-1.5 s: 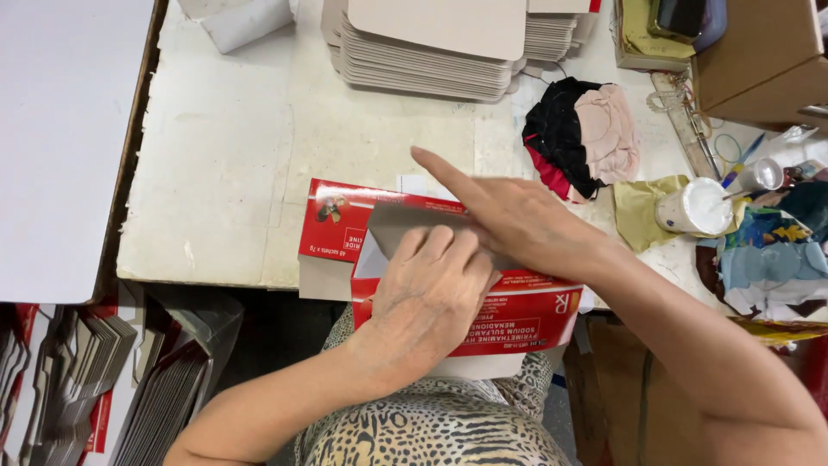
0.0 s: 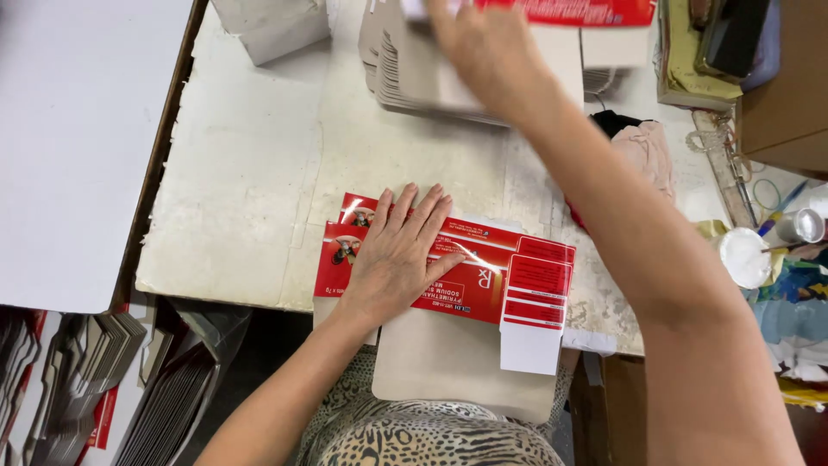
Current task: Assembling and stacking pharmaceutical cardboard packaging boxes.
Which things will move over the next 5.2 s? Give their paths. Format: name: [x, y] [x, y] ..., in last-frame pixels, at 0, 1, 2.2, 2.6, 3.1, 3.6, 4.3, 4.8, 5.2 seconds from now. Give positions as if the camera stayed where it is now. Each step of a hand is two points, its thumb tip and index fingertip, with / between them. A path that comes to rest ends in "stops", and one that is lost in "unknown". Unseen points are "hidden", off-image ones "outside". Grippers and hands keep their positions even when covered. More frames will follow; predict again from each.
red and white medicine carton: hidden [573, 318] [478, 291] [494, 299] [489, 295] [483, 296] [489, 316] [480, 320] [510, 334]
left hand: [463, 257]/[442, 197] [403, 213]/[399, 164] [393, 233]/[370, 172] [449, 303]/[404, 216] [447, 302]/[407, 217] [447, 300]/[404, 218] [452, 299]/[404, 250] [456, 309]/[459, 246] [542, 249]/[550, 221]

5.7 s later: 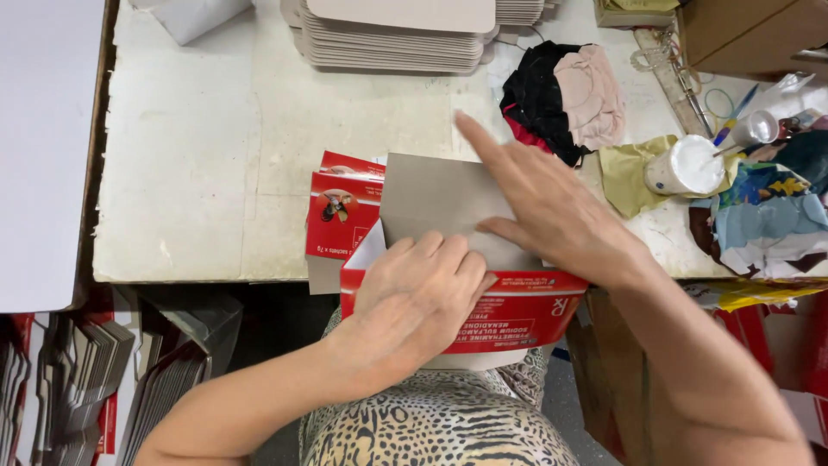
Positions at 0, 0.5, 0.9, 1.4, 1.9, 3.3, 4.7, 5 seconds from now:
red and white medicine carton: [463, 282] [473, 275] [435, 245] [321, 237] stops
red and white medicine carton: [401, 13] [401, 13] [401, 13] [401, 13] hidden [490, 261] [440, 254] [438, 254]
left hand: [479, 282]/[462, 284] [486, 265]/[463, 259] [405, 198]/[392, 164] [433, 219]/[408, 157] [435, 225]/[406, 160] [334, 175]/[363, 147] [403, 262]/[334, 186] [401, 261]/[334, 186]
right hand: [486, 223]/[479, 103] [546, 218]/[548, 113] [489, 192]/[513, 140] [389, 26]/outside unknown

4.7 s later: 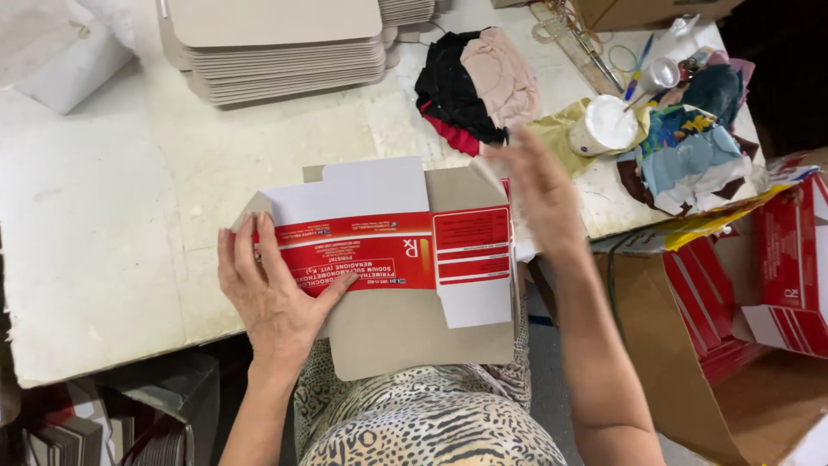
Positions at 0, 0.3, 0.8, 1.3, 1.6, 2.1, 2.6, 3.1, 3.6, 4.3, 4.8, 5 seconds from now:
red and white medicine carton: [388, 265] [386, 265] [382, 262] [386, 263] [384, 267] [363, 277] [400, 288] [401, 294] [409, 293] [363, 264] stops
red and white medicine carton: [274, 18] [274, 18] [274, 18] [274, 18] [274, 18] [274, 18] [274, 18] [274, 18] [274, 18] [274, 18] outside outside
left hand: [356, 281]/[263, 222] [354, 279]/[263, 221] [352, 277]/[263, 220] [352, 275]/[266, 228] [355, 273]/[286, 251] [348, 280]/[289, 240] [384, 207]/[386, 178] [426, 293]/[404, 300] [422, 267]/[403, 266] [397, 240]/[357, 172] stops
right hand: [512, 173]/[530, 121] [631, 150]/[601, 132] [518, 170]/[488, 159] [514, 178]/[511, 178] [347, 209]/[303, 196] [423, 216]/[414, 168] [497, 227]/[571, 155] [403, 219]/[349, 121] [460, 208]/[430, 133] [340, 106]/[321, 26] outside [274, 21]/outside

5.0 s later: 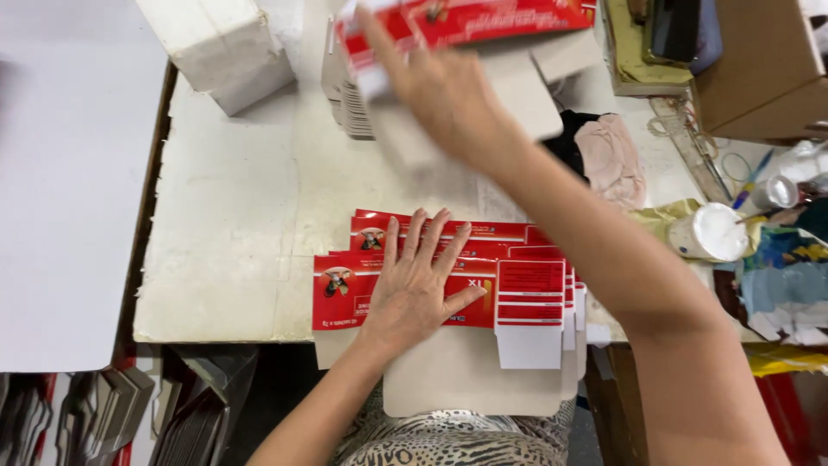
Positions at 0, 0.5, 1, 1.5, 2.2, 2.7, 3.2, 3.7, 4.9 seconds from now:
red and white medicine carton: [472, 45] [474, 275] [578, 300] [468, 323] [452, 299] [473, 301] [466, 300] [468, 303] [457, 309]
left hand: [481, 292]/[460, 226] [436, 284]/[427, 245] [400, 241]/[379, 193] [362, 252]/[387, 212] [352, 248]/[298, 191] [434, 310]/[369, 241] [432, 309]/[375, 239] [434, 312]/[378, 242] [437, 310]/[376, 262]
right hand: [425, 79]/[374, 17] [563, 221]/[612, 152] [774, 262]/outside [568, 303]/[621, 207] [513, 267]/[579, 212] [539, 265]/[610, 208] [739, 250]/[706, 226] [756, 251]/[724, 227] [584, 237]/[584, 218]

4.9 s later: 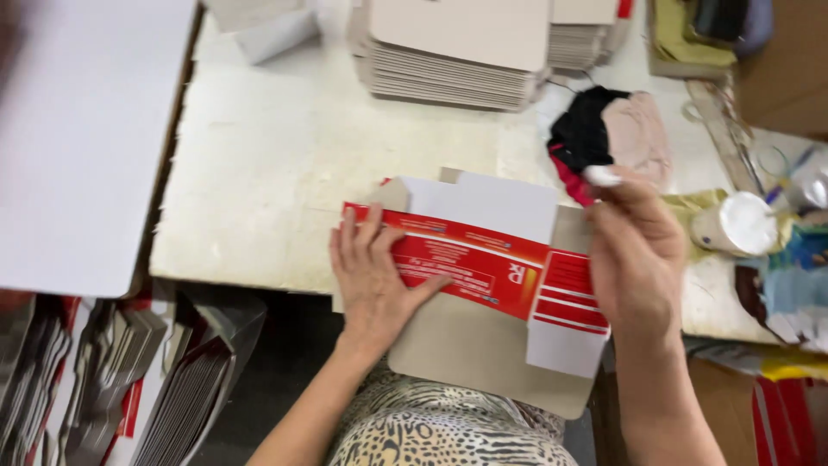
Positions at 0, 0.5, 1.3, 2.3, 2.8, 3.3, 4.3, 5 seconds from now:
red and white medicine carton: [472, 278] [470, 274] [491, 291] [497, 309] [466, 271] [342, 257] stops
red and white medicine carton: [463, 26] [463, 26] [463, 26] [463, 26] [463, 26] [463, 26] outside [477, 228]
left hand: [451, 279]/[394, 225] [451, 277]/[396, 234] [495, 209]/[533, 154] [534, 290]/[513, 277] [459, 232]/[455, 189] [477, 246]/[466, 185] [474, 241]/[460, 182] [416, 214]/[407, 169]
right hand: [613, 209]/[616, 188] [434, 203]/[392, 184] [627, 253]/[727, 228] [544, 256]/[540, 153] [542, 212]/[558, 167] unknown

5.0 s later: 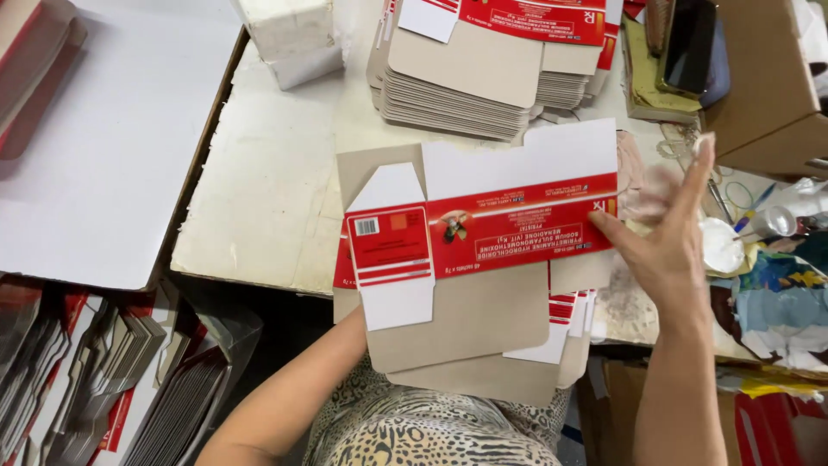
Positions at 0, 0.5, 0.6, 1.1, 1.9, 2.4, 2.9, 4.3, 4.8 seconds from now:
red and white medicine carton: [479, 249] [551, 309] [549, 318] [491, 315] [466, 284] [479, 294] [476, 294] [501, 312] [490, 314]
left hand: [421, 236]/[414, 196] [447, 249]/[440, 200] [436, 247]/[436, 204] [396, 244]/[417, 239] [403, 233]/[388, 175] [446, 295]/[398, 222] [443, 298]/[401, 226] [500, 255]/[536, 205] [513, 338]/[491, 321]
right hand: [599, 216]/[697, 138] [713, 297]/[807, 234] [711, 309]/[790, 230] [567, 275]/[635, 228] [529, 270]/[601, 229] [572, 263]/[632, 219] [621, 257]/[609, 244] [618, 301]/[711, 283] [541, 311]/[565, 218]

